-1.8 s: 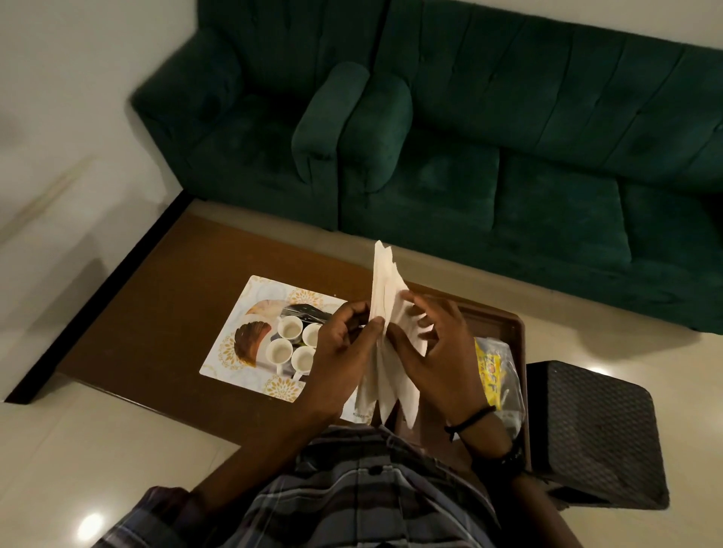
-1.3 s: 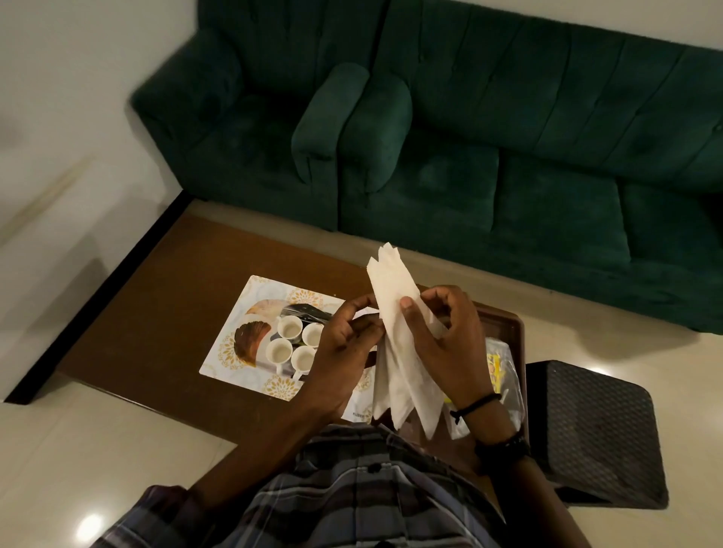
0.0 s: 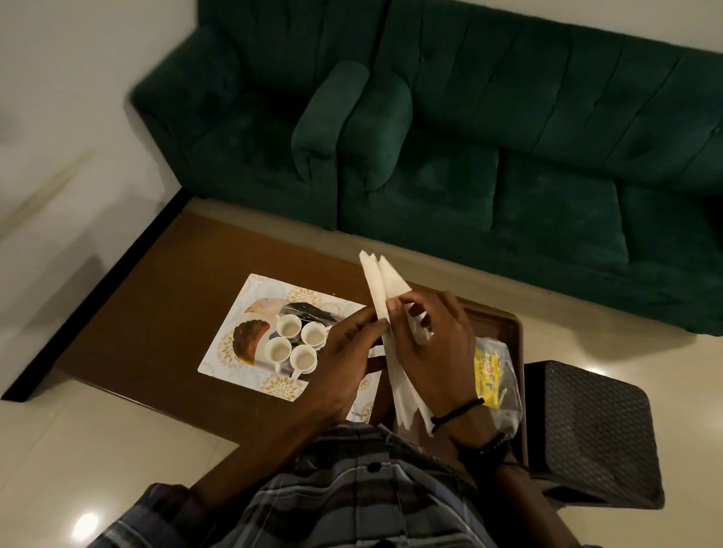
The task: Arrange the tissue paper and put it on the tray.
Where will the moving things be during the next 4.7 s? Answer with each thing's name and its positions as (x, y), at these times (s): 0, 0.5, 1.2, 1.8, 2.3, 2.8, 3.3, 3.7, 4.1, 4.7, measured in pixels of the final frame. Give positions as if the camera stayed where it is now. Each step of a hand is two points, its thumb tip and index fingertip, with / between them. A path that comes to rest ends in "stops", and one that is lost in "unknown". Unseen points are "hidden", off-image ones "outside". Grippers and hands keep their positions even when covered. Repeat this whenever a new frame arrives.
stack of folded white tissues: (395, 333) (387, 327) (376, 312) (380, 321) (373, 307) (379, 324) (374, 324) (366, 346) (327, 339) (313, 330)
left hand: (382, 318)/(401, 305) (382, 318)/(395, 303) (370, 312)/(383, 302) (373, 319)/(372, 300) (367, 311)/(370, 298) (351, 299)/(362, 294) (349, 295)/(350, 295) (327, 357)/(312, 329) (287, 355)/(283, 330) (272, 313)/(278, 308)
right hand: (394, 303)/(402, 303) (399, 309)/(401, 299) (383, 347)/(381, 303) (413, 313)/(418, 287) (379, 340)/(375, 317) (402, 315)/(426, 293) (380, 337)/(384, 306) (397, 378)/(388, 361) (343, 344)/(345, 334) (330, 321)/(318, 307)

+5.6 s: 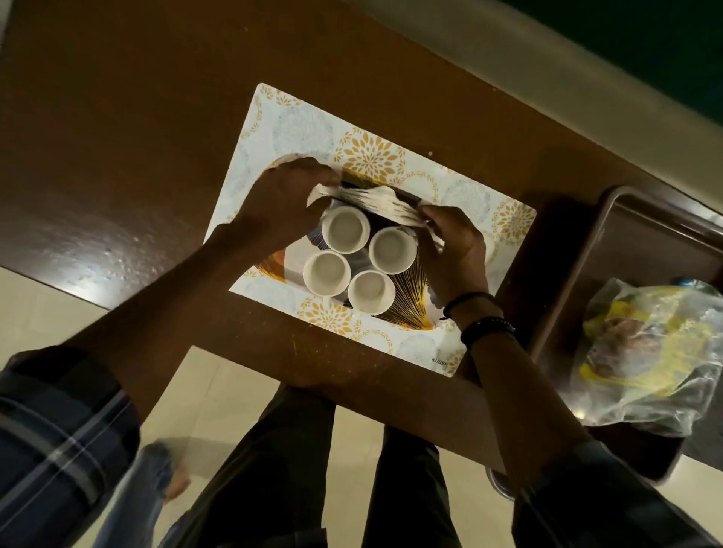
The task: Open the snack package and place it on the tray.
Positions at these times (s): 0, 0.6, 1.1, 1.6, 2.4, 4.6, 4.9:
stack of folded white tissues: (380, 206) (351, 186) stops
clear zip bag with blue seal: (648, 356) (648, 356) (648, 356) (710, 369) outside outside (664, 372)
yellow Zoff soya chunks packet: (642, 339) (642, 339) (642, 339) (706, 360) outside hidden hidden
left hand: (325, 199)/(337, 176) (505, 315)/(514, 273) (580, 434)/(590, 403) (653, 476)/(652, 436) outside outside (598, 440)/(594, 413)
right hand: (418, 228)/(421, 205) (606, 346)/(651, 329) (649, 415)/(628, 414) outside outside unknown

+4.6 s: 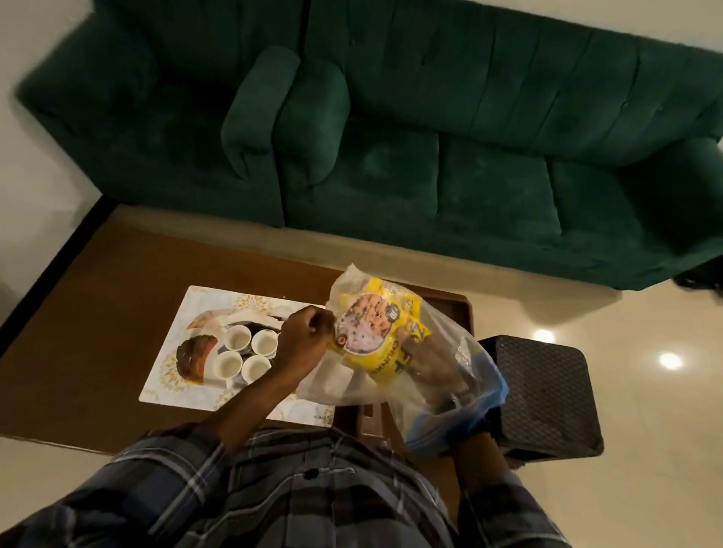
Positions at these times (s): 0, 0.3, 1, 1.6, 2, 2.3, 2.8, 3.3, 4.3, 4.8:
clear zip bag with blue seal: (404, 362) (346, 324) (333, 363) (353, 316) (377, 270) (385, 308) (370, 322) (366, 314) (350, 330) (401, 348)
yellow Zoff soya chunks packet: hidden (432, 340) (435, 373) (434, 380) stops
yellow Zoff soya chunks packet: hidden (453, 369) (457, 382) (437, 405) stops
left hand: (323, 309)/(325, 317) (259, 306)/(264, 305) (266, 351)/(274, 361) (282, 309)/(299, 308) (294, 299)/(322, 302) (257, 277)/(294, 293) (323, 295)/(326, 298) (307, 280)/(284, 270) (294, 290)/(299, 281) (381, 317)/(393, 302)

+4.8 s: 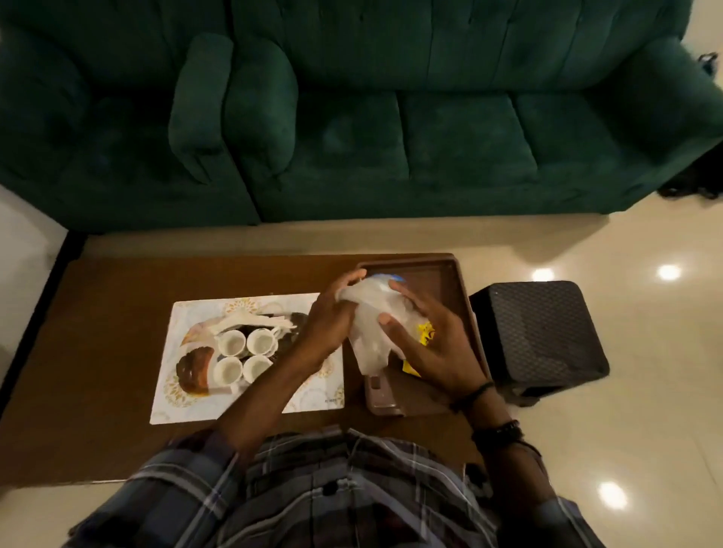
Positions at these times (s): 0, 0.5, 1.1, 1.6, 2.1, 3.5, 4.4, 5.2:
clear zip bag with blue seal: (378, 319) (431, 403) (500, 500) (512, 466) (511, 475) stops
yellow Zoff soya chunks packet: (420, 339) (420, 339) (420, 339) (420, 339) (420, 339) (269, 315) (157, 331) (174, 356)
yellow Zoff soya chunks packet: (413, 364) (413, 364) (413, 364) (413, 364) (413, 364) (334, 321) (286, 338) (289, 337)
left hand: (357, 292)/(367, 274) (429, 374)/(434, 365) (476, 425)/(473, 405) (460, 421)/(462, 405) (421, 383)/(419, 368) (274, 337)/(262, 330) (178, 347)/(159, 332) (176, 354)/(171, 347)
right hand: (394, 314)/(393, 293) (475, 415)/(479, 385) (519, 494)/(529, 508) (508, 451)/(526, 464) (449, 365)/(465, 356) (367, 323)/(372, 327) (299, 352)/(326, 329) (275, 351)/(299, 328)

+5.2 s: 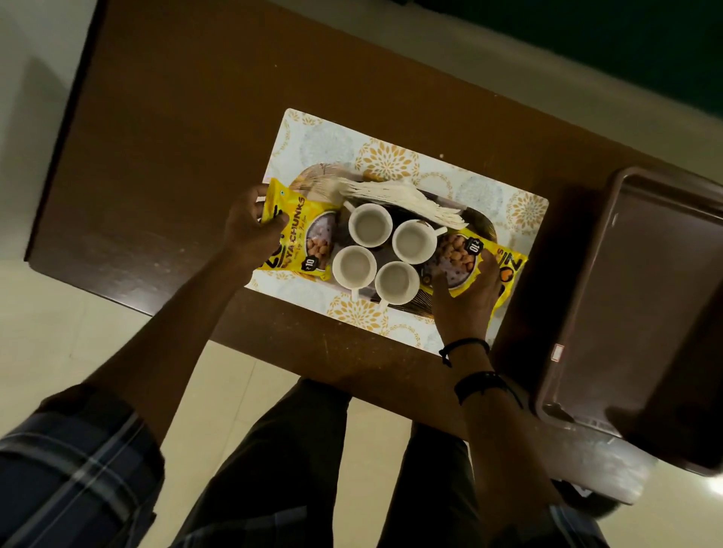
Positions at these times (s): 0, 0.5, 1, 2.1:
yellow Zoff soya chunks packet: (297, 234) (310, 234) (342, 254) hidden
brown plastic tray: (650, 319) (650, 319) (650, 319) outside
left hand: (287, 212)/(279, 194) (298, 198)/(264, 162) (511, 295)/(485, 245) outside/(722, 379)
right hand: (437, 273)/(485, 250) (453, 284)/(505, 260) (565, 334)/(634, 316) outside

